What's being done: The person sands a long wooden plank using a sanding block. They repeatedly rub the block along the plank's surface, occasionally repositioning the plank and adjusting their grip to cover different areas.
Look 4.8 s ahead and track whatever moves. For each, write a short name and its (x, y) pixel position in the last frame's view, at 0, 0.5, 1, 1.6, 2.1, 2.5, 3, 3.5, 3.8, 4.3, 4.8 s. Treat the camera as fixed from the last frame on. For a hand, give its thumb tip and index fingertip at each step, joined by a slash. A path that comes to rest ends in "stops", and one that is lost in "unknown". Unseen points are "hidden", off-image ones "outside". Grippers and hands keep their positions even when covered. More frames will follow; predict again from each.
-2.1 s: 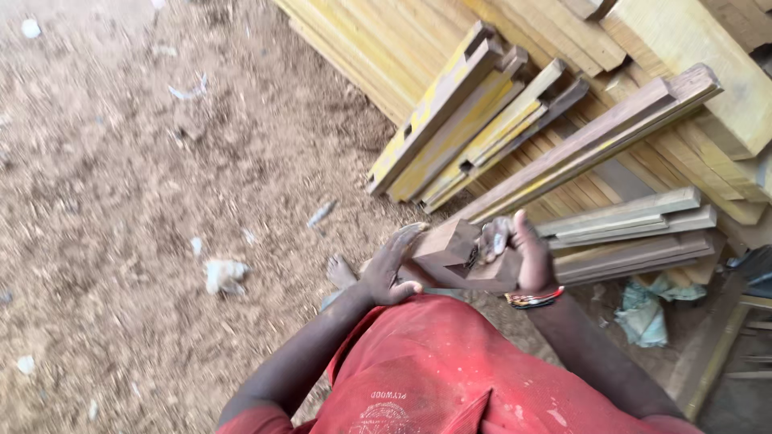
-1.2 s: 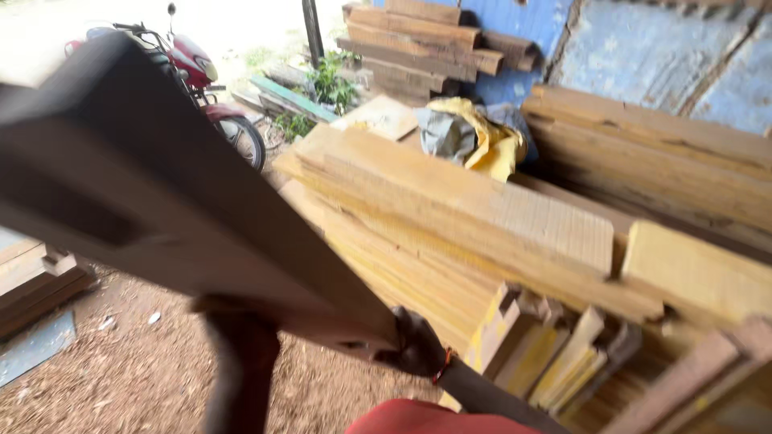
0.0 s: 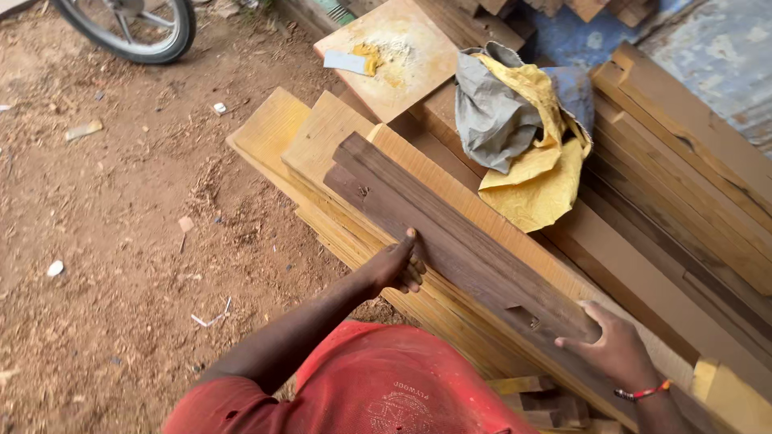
dark notched wooden plank: (521, 304) (532, 258) (546, 288) (589, 321) (588, 302) (563, 243) (596, 343) stops
flat metal putty scraper: (346, 61) (346, 61) (346, 61) (346, 61) (346, 61) (346, 61) (394, 119) (441, 92) (484, 191) (450, 429) (445, 356)
left hand: (408, 228)/(420, 269) (449, 243)/(436, 240) (480, 264)/(506, 211) (400, 199)/(404, 149) (323, 131)/(322, 112) (364, 132)/(371, 109) (363, 139)/(365, 120) (397, 131)/(400, 132) (400, 239)/(426, 239) (306, 385)/(316, 399) (177, 196)/(167, 320)
right hand: (559, 337)/(583, 295) (560, 259)/(565, 242) (568, 287)/(597, 278) (449, 243)/(510, 236) (494, 237)/(551, 245) (378, 188)/(441, 177) outside (410, 390)/(415, 396) (416, 305)/(453, 310) (460, 431)/outside (446, 404)/(472, 401)

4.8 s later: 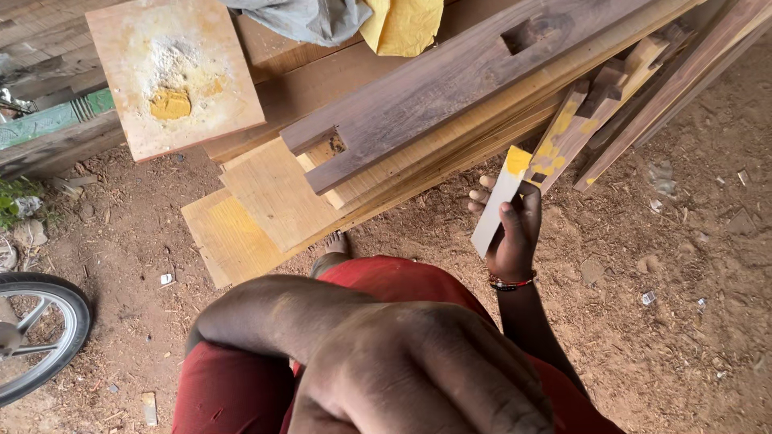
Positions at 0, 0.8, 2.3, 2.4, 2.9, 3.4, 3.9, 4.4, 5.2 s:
dark notched wooden plank: (509, 43) (530, 59) (508, 57) (504, 52) (490, 44) (504, 51) (529, 70) (531, 76) (517, 72)
flat metal putty scraper: (499, 203) (426, 131) (513, 98) (508, 99) (443, 121) (404, 158) (532, 152) (515, 118) (502, 123)
left hand: outside (404, 185)/(381, 109) (376, 156)/(367, 109) (366, 153)/(364, 109) (338, 144)/(325, 99) (331, 128)/(324, 99) (399, 163)/(372, 115) (398, 168)/(373, 119) (389, 171)/(372, 117)
right hand: (508, 204)/(512, 181) (441, 161)/(445, 126) (508, 95)/(520, 100) (501, 88)/(514, 106) (441, 115)/(453, 128) (411, 158)/(413, 163) (556, 152)/(536, 138) (507, 153)/(520, 114) (498, 131)/(509, 126)

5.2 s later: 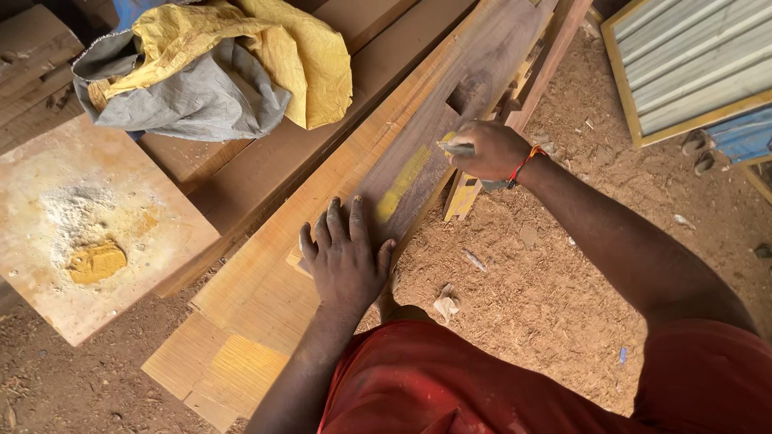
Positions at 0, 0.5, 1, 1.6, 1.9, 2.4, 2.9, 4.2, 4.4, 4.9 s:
dark notched wooden plank: (452, 105) (450, 99) (453, 104) (455, 100) (460, 95) (457, 92) (423, 100) (439, 117) stops
flat metal putty scraper: (468, 157) (459, 175) (473, 133) (458, 177) (471, 228) (514, 208) (529, 176) (498, 97) (502, 90) (496, 97)
left hand: (391, 240)/(352, 197) (389, 242)/(354, 200) (388, 244)/(358, 202) (388, 240)/(356, 199) (387, 241)/(351, 195) (421, 185)/(389, 120) (444, 126)/(396, 70) (444, 116)/(425, 76) stops
right hand: (454, 159)/(456, 149) (447, 183)/(453, 154) (456, 130)/(460, 126) (446, 176)/(450, 173) (448, 225)/(436, 209) (509, 203)/(494, 188) (527, 167)/(507, 155) (500, 111)/(487, 85) (507, 99)/(492, 76) (498, 106)/(487, 85)

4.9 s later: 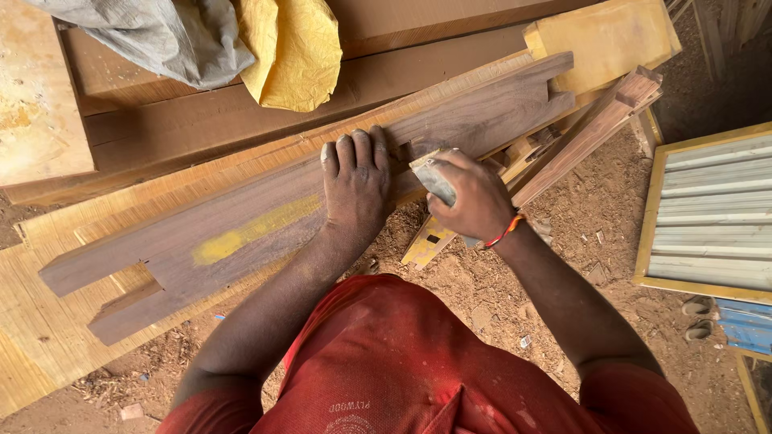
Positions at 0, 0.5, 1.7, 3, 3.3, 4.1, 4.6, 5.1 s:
flat metal putty scraper: (439, 186) (446, 193) (458, 151) (444, 203) (412, 238) (429, 207) (441, 168) (436, 169)
left hand: (381, 175)/(369, 125) (380, 177)/(368, 124) (384, 188)/(368, 128) (353, 200)/(369, 128) (350, 189)/(366, 129) (347, 197)/(363, 139) (347, 192)/(362, 134) (344, 194)/(358, 136)
right hand: (435, 196)/(436, 167) (445, 201)/(443, 178) (456, 162)/(453, 135) (429, 187)/(435, 172) (398, 232)/(401, 216) (415, 190)/(419, 181) (431, 180)/(437, 144) (429, 177)/(431, 146)

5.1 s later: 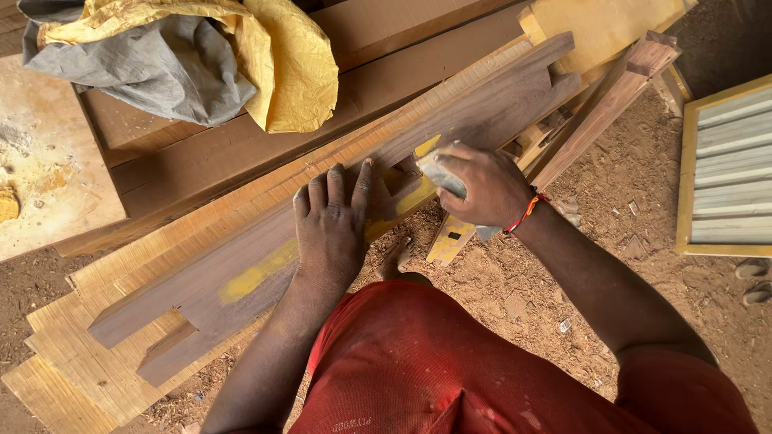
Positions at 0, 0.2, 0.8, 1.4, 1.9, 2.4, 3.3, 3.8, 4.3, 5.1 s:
flat metal putty scraper: (448, 180) (445, 181) (472, 154) (393, 218) (400, 230) (404, 232) (474, 221) (513, 171) (544, 154) (569, 88)
left hand: (357, 218)/(364, 160) (355, 217)/(363, 161) (353, 222)/(360, 163) (359, 218)/(328, 157) (370, 226)/(334, 161) (365, 227)/(336, 164) (370, 231)/(345, 166) (353, 255)/(321, 170) (342, 252)/(315, 171) (335, 222)/(333, 174)
right hand: (441, 189)/(440, 157) (439, 191)/(438, 158) (458, 138)/(459, 137) (389, 230)/(381, 190) (386, 235)/(389, 209) (397, 245)/(395, 207) (480, 211)/(459, 187) (537, 157)/(512, 138) (544, 153)/(544, 132) (554, 92)/(565, 80)

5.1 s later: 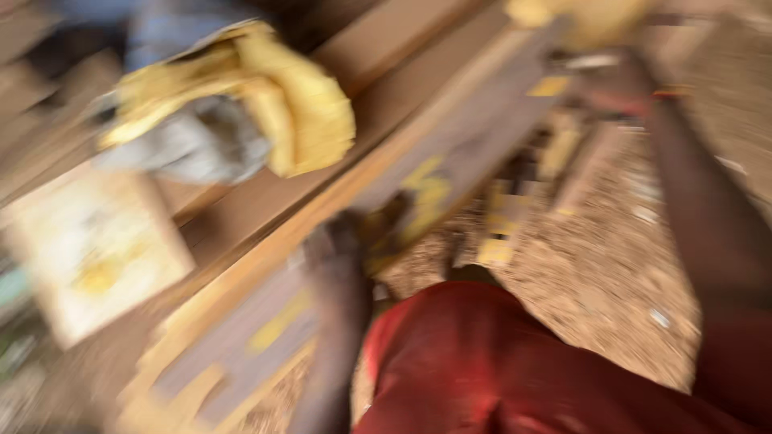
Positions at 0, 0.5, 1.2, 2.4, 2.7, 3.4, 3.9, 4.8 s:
dark notched wooden plank: (388, 211) (388, 225) (376, 219) (341, 235) (344, 228) (373, 205) (363, 176) (382, 195)
flat metal putty scraper: (594, 63) (558, 143) (472, 301) (410, 210) (400, 241) (370, 367) (388, 394) (388, 376)
left hand: (352, 255)/(342, 210) (366, 253)/(343, 217) (302, 353)/(220, 287) (225, 352)/(181, 307) (215, 337)/(200, 299) (228, 323)/(209, 303) (178, 284)/(166, 252) (174, 273)/(173, 283)
right hand: (576, 72)/(588, 55) (541, 126)/(538, 130) (475, 292)/(447, 264) (403, 204)/(432, 212) (386, 234)/(410, 244) (359, 361)/(360, 326) (385, 380)/(385, 354) (378, 368)/(379, 341)

